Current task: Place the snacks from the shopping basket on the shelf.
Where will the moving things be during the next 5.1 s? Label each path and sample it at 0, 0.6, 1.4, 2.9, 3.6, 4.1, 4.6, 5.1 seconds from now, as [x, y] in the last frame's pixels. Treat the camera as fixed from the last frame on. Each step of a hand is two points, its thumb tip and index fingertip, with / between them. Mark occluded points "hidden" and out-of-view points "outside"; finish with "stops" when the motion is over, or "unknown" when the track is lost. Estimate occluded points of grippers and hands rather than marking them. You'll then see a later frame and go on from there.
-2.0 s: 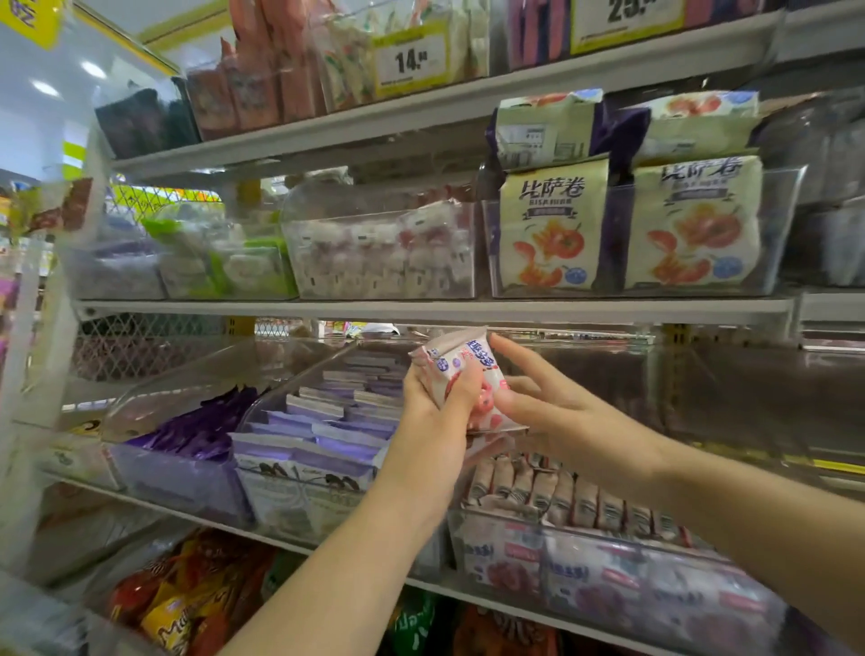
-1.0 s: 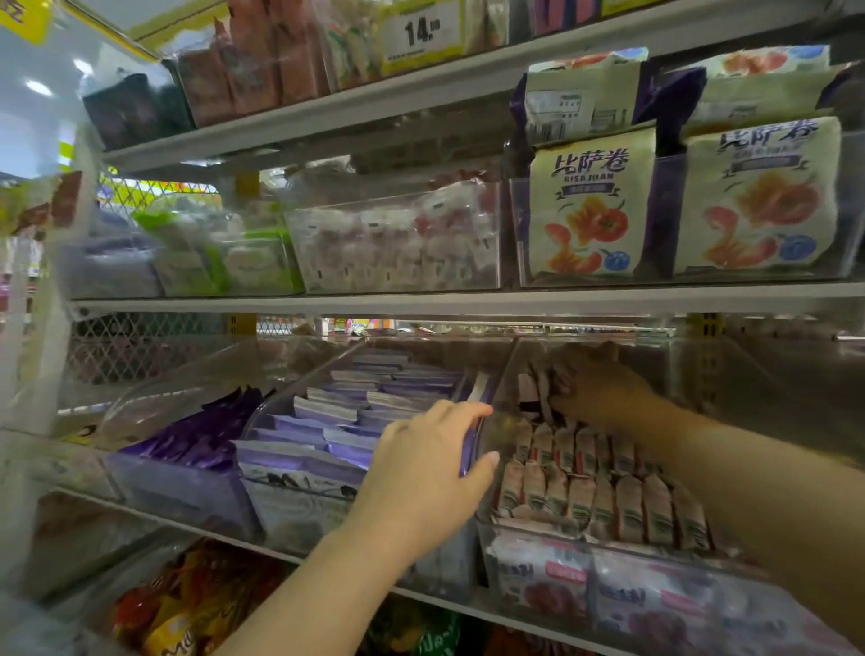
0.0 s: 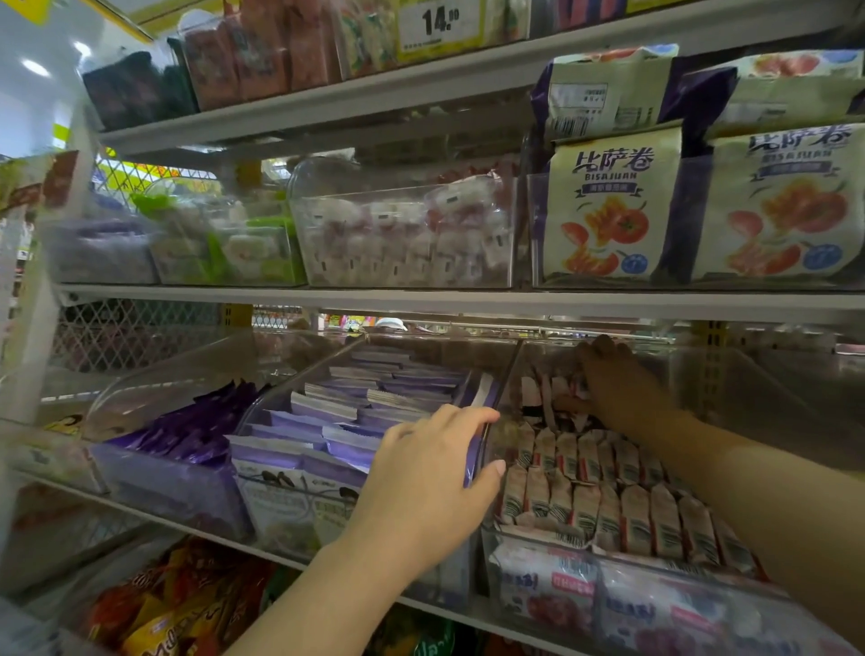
pink and white snack packet: [561, 396] [602, 391] [590, 397] hidden hidden hidden hidden hidden
left hand: [504, 447]/[500, 393] [504, 452]/[501, 394] [505, 451]/[501, 395] outside outside outside outside outside
right hand: [553, 399]/[570, 355] [608, 388]/[609, 385] [580, 390]/[575, 375] outside outside outside outside outside

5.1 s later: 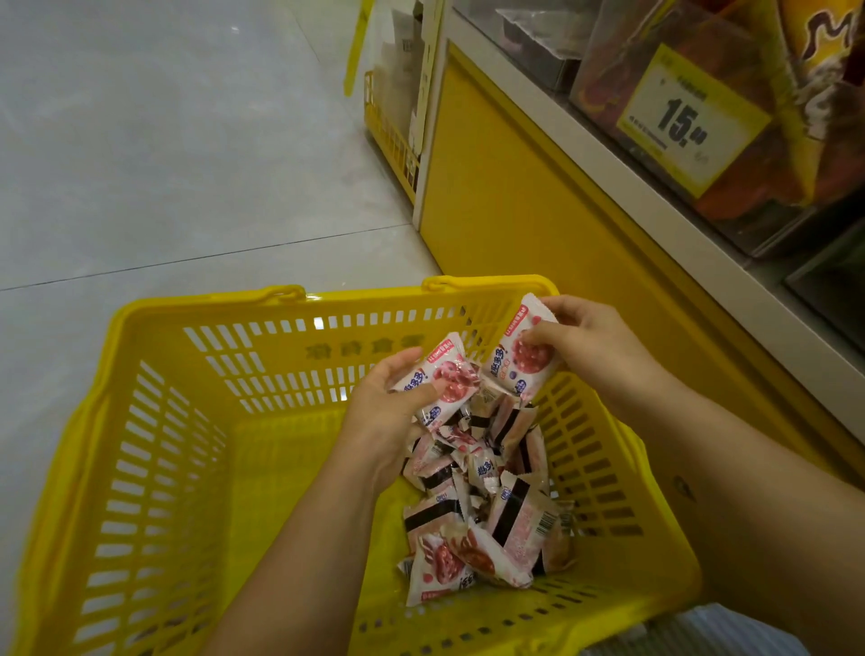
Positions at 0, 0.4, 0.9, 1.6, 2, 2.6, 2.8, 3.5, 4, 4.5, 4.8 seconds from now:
pink and white snack packet: [441, 379] [421, 380] [378, 365] [379, 383] [396, 376] [366, 377] [362, 379] [353, 387] [351, 386] [345, 385] [339, 382]
pink and white snack packet: [524, 348] [478, 350] [405, 388] [416, 387] [408, 358] [378, 367] [372, 368] hidden hidden hidden hidden
pink and white snack packet: [489, 556] [489, 556] [489, 556] [492, 387] [447, 375] [411, 378] [405, 378] hidden hidden hidden hidden
pink and white snack packet: [522, 517] [522, 517] [522, 517] [522, 517] [522, 517] [508, 509] [484, 397] [395, 382] [394, 379] [387, 375] [382, 370]
pink and white snack packet: [473, 377] [473, 377] [473, 377] [473, 377] [473, 377] [473, 377] [473, 377] [475, 387] [461, 387] [446, 405] [450, 370]
left hand: [446, 384]/[426, 350] [423, 361]/[397, 343] [401, 366]/[393, 363] [417, 374]/[403, 359] [450, 377]/[435, 353] [416, 375]/[392, 356] [411, 373]/[382, 356] [403, 378]/[366, 362] [399, 377]/[366, 362] [397, 372]/[359, 359] [388, 368]/[350, 355]
right hand: [523, 329]/[518, 308] [491, 332]/[497, 291] [456, 448]/[465, 440] [508, 393]/[489, 340] [461, 381]/[470, 327] [514, 488]/[527, 483] [509, 385]/[508, 386] [473, 396]/[489, 360] [461, 405]/[457, 376] [444, 417]/[443, 392] [447, 383]/[452, 355]

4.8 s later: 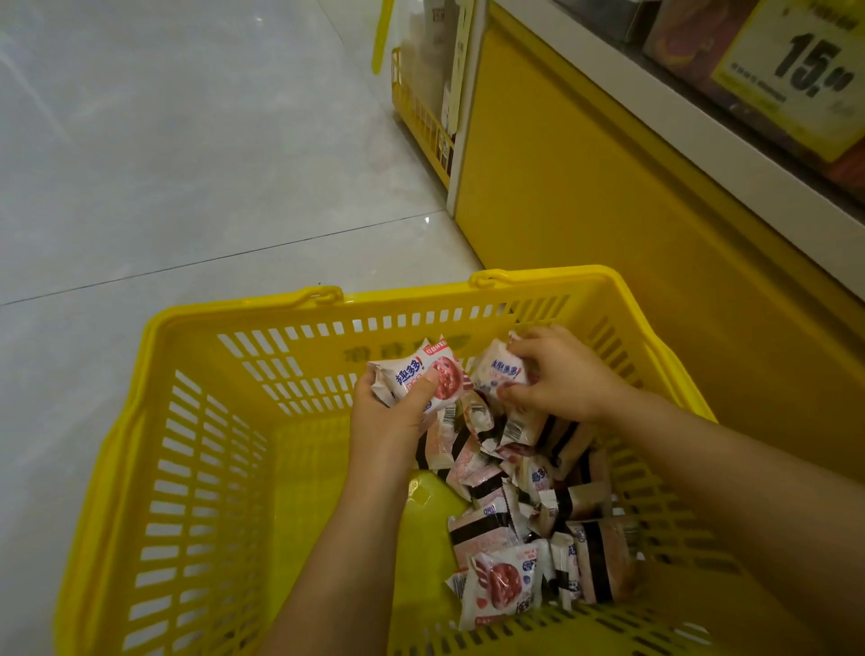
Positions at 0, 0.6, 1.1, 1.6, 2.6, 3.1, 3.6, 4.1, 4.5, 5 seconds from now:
pink and white snack packet: [380, 387] [454, 358] hidden hidden hidden hidden hidden hidden hidden hidden
pink and white snack packet: [426, 375] [516, 354] hidden hidden hidden hidden hidden hidden hidden hidden
pink and white snack packet: [499, 372] [652, 342] hidden hidden hidden hidden hidden hidden hidden hidden
left hand: [432, 372]/[389, 357] [535, 343]/[504, 311] unknown
right hand: [496, 386]/[499, 354] [622, 327]/[609, 316] unknown

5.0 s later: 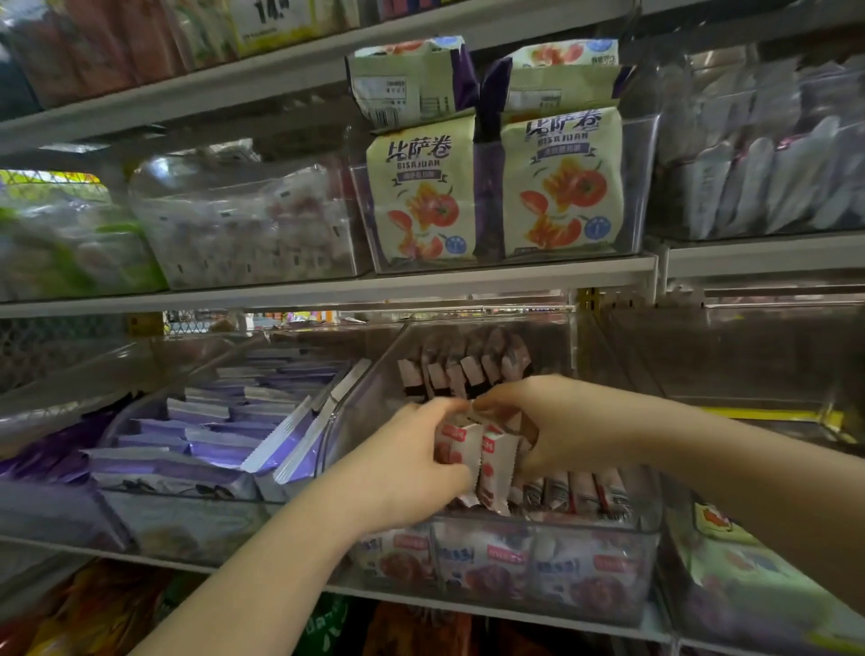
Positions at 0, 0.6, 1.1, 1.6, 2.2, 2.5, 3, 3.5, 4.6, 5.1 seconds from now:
pink and white snack packet: [480, 460] [463, 447] [466, 454] [556, 361] [574, 377] [574, 375] hidden hidden hidden hidden
left hand: [469, 463]/[471, 388] [482, 487]/[473, 394] [479, 487]/[495, 423] [565, 387]/[581, 331] [571, 390]/[595, 341] [576, 395]/[588, 332] [435, 400]/[450, 374] outside outside outside
right hand: [495, 475]/[462, 408] [472, 467]/[480, 449] [510, 428]/[475, 412] [608, 352]/[578, 345] [611, 338]/[580, 339] [610, 340]/[580, 343] [480, 429]/[452, 402] outside outside outside

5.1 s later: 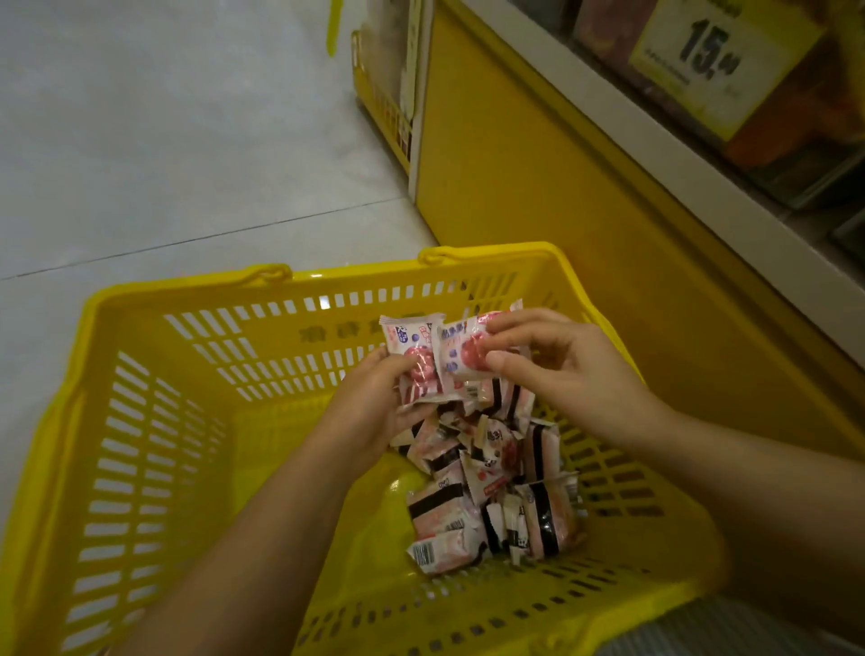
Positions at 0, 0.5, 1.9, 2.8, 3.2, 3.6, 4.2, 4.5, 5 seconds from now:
pink and white snack packet: [418, 358] [428, 361] [388, 351] [370, 349] [376, 352] [392, 336] [363, 342] [364, 340] [431, 161]
pink and white snack packet: [476, 346] [479, 338] [425, 370] [412, 366] [415, 375] [415, 367] [387, 342] [386, 339] [486, 165]
pink and white snack packet: hidden hidden hidden [480, 389] [492, 395] [455, 361] [423, 356] [424, 354] [579, 217]
pink and white snack packet: hidden hidden hidden hidden hidden [514, 384] [503, 393] [492, 380] [789, 186]
left hand: [420, 355]/[425, 351] [419, 316]/[433, 319] [429, 354]/[412, 338] [413, 348]/[391, 336] [420, 357]/[398, 345] [432, 333]/[426, 335] [433, 351]/[379, 317] [435, 347]/[379, 315] [656, 170]/[488, 128]
right hand: [483, 361]/[477, 350] [483, 328]/[496, 310] [456, 327]/[456, 329] [479, 415]/[494, 412] [495, 385]/[475, 352] [457, 340]/[453, 315] [513, 386]/[487, 354] [487, 388]/[486, 369] [813, 258]/[789, 219]

